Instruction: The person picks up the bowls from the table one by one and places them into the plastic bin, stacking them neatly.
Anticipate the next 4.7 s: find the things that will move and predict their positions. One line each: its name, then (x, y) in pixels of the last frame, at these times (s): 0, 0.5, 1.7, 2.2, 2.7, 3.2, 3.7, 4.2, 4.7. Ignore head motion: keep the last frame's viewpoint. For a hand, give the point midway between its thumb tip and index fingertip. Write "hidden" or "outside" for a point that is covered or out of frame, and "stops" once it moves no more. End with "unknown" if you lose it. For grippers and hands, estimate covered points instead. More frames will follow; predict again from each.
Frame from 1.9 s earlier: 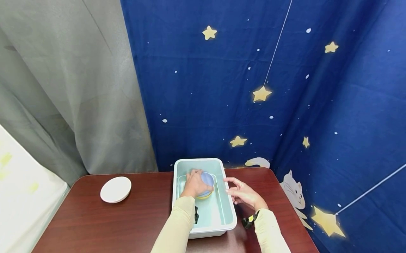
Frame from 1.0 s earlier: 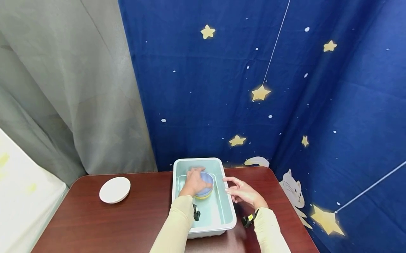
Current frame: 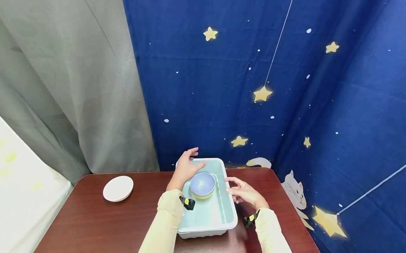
left hand: (198, 156) (184, 150) (125, 155) (112, 165) (113, 174) (118, 181) (120, 186) stops

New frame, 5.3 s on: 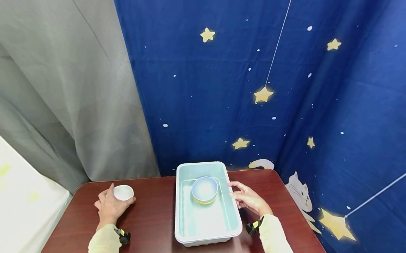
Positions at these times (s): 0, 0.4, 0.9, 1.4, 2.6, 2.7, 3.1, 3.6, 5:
white bowl: (121, 195) (122, 198) (124, 194) (128, 192) (147, 177) (147, 176) (154, 173) (160, 168) (187, 162)
left hand: (118, 192) (120, 194) (123, 190) (127, 186) (145, 172) (146, 171) (152, 168) (158, 164) (186, 159)

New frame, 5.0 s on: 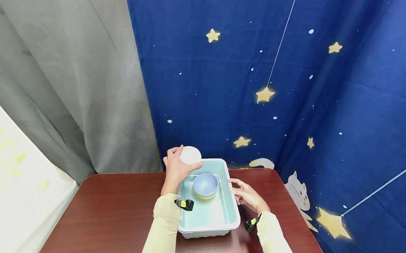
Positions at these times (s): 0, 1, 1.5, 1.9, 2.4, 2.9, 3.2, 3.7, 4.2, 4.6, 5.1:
white bowl: (190, 157) (204, 163) (206, 167) (209, 170) (209, 173) (208, 176) (208, 177) (208, 179) stops
left hand: (188, 154) (204, 161) (207, 165) (209, 169) (209, 171) (208, 175) (208, 176) (209, 178) stops

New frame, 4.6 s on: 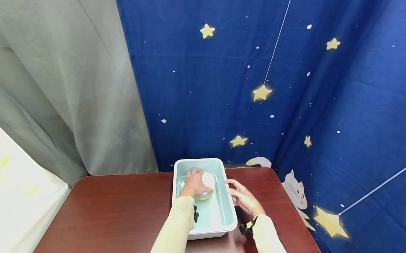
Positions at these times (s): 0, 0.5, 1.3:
left hand: (205, 181) (206, 182) (206, 166)

